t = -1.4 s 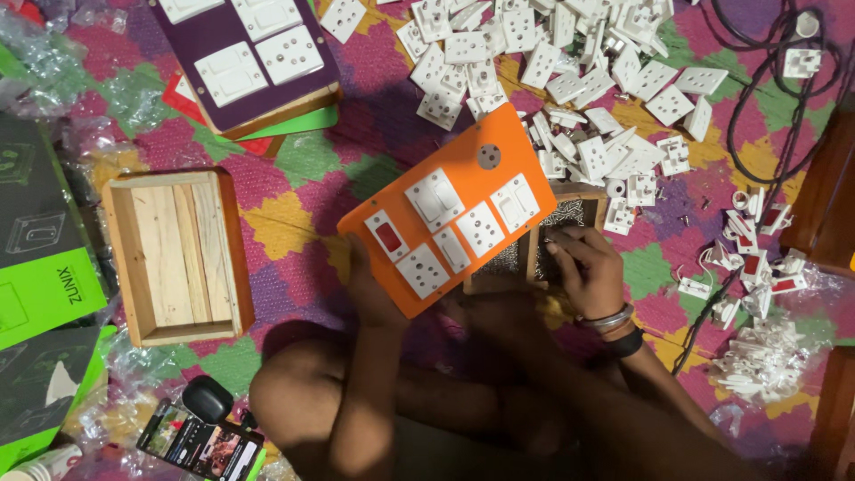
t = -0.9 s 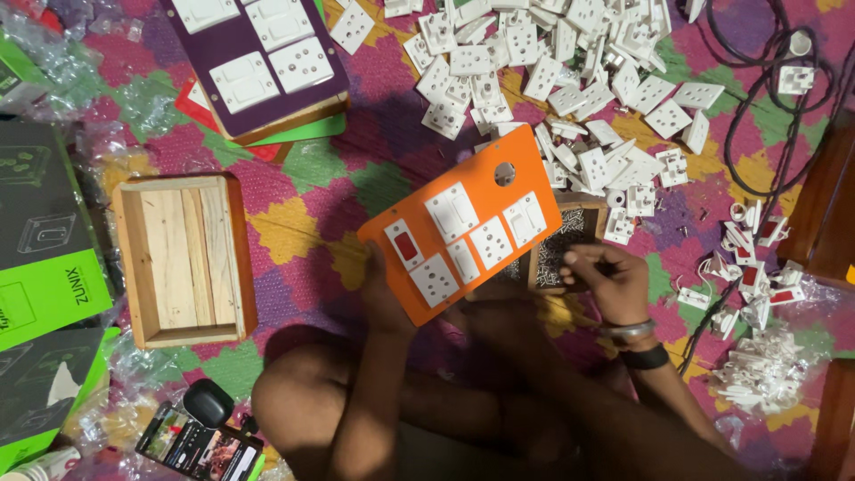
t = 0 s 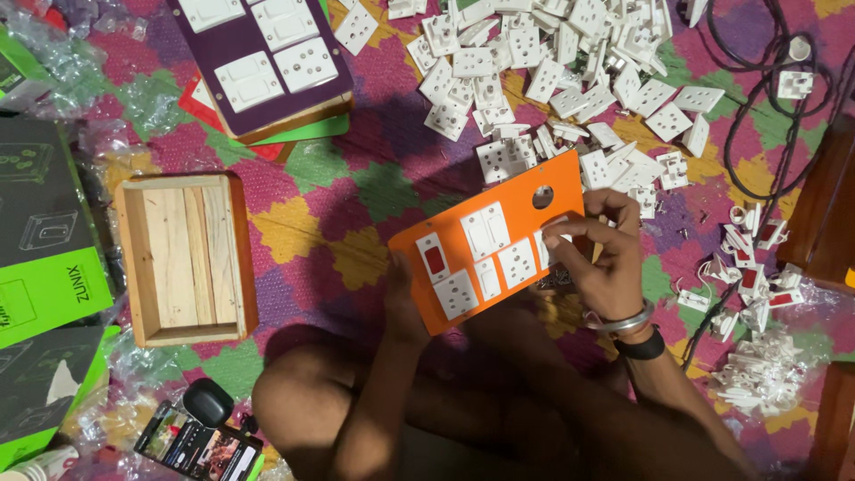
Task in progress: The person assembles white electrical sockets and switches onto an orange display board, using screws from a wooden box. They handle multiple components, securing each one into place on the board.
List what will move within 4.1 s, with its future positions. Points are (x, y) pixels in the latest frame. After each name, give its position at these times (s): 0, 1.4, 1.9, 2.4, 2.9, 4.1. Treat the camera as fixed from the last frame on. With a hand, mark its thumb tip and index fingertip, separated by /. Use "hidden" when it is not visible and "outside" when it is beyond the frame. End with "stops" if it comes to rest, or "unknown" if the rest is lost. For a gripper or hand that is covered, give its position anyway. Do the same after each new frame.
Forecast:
orange switch board: (489, 240) (477, 231) (503, 282) (459, 286) (386, 279) (426, 253)
left hand: (389, 257)/(437, 236) (377, 250)/(404, 227) (537, 344)/(540, 261) (410, 287)/(445, 230) (340, 294)/(378, 239) (373, 284)/(403, 232)
right hand: (551, 243)/(561, 225) (578, 224)/(568, 197) (568, 237)/(541, 214) (505, 183)/(483, 167) (495, 290)/(474, 270) (506, 257)/(513, 253)

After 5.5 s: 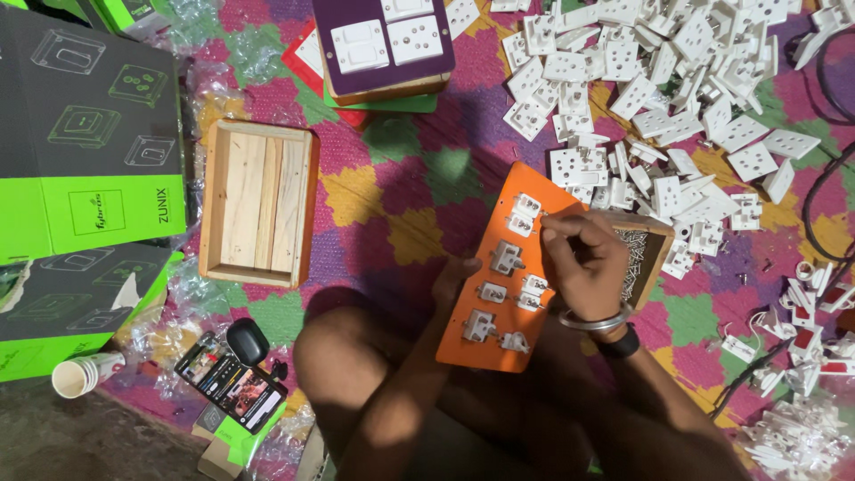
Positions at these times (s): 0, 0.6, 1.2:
left hand: (468, 262)/(496, 252) (478, 267)/(504, 259) (483, 271)/(510, 267)

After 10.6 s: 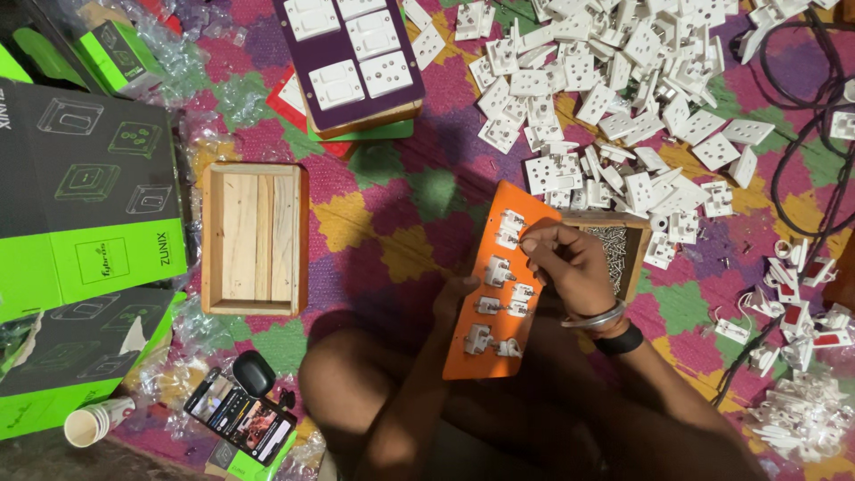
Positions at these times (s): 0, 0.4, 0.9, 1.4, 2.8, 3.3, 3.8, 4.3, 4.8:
right hand: (529, 246)/(525, 245) (529, 256)/(528, 259) (539, 270)/(527, 255) (538, 267)/(528, 256) (526, 287)/(537, 286) (538, 282)/(526, 271) (544, 230)/(540, 218) (525, 226)/(518, 217) (521, 228)/(520, 225)

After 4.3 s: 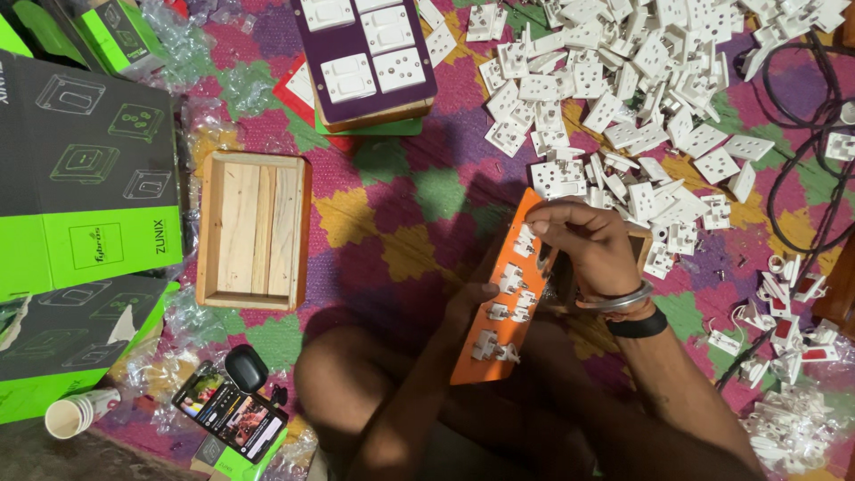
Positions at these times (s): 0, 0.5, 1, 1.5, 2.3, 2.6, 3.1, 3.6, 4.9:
orange switch board: (505, 289) (509, 293) (511, 294) (515, 301) (441, 263) (456, 267) (493, 288) (502, 297) (514, 307)
left hand: (492, 288)/(514, 283) (494, 290)/(520, 283) (504, 295)/(530, 292) (505, 298)/(532, 300) (386, 265)/(408, 247) (403, 261)/(424, 244) (467, 284)/(494, 279) (493, 293)/(521, 287) (506, 305)/(532, 305)
right hand: (539, 228)/(532, 218) (535, 230)/(534, 226) (547, 218)/(555, 216) (549, 225)/(566, 217) (529, 283)/(533, 261) (526, 292)/(523, 276) (546, 261)/(547, 252) (535, 253)/(529, 245) (543, 247)/(556, 245)

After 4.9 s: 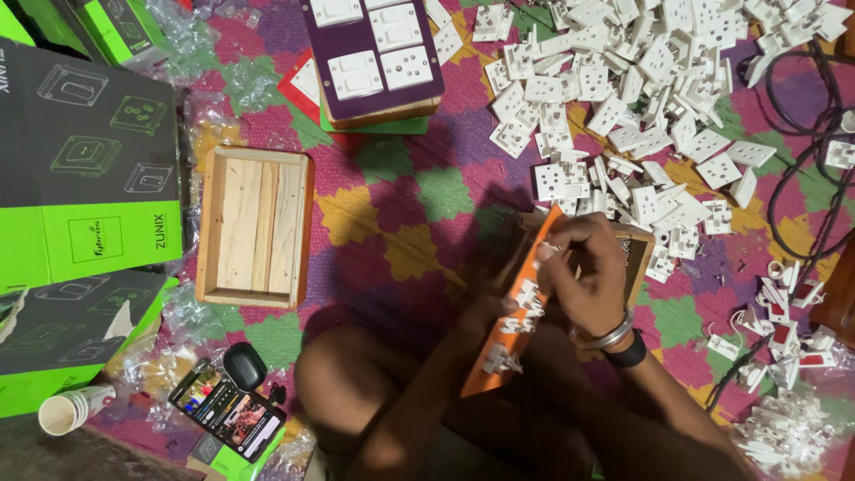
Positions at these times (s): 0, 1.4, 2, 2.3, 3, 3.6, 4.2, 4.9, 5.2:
orange switch board: (516, 305) (518, 288) (598, 277) (612, 262) (557, 251) (547, 251) (563, 243) (324, 231) (226, 240)
left hand: (508, 302)/(533, 302) (496, 291)/(526, 282) (503, 265)/(500, 232) (494, 258)/(498, 225) (446, 236)/(474, 215) (440, 229)/(468, 210) (525, 280)/(471, 201) (386, 286)/(301, 220) (285, 244)/(175, 197)
right hand: (547, 244)/(560, 242) (575, 259)/(605, 199) (673, 279)/(665, 196) (698, 303)/(699, 183) (659, 250)/(633, 270) (639, 257)/(609, 266) (654, 259)/(618, 275) (607, 260)/(581, 254) (578, 269)/(563, 262)

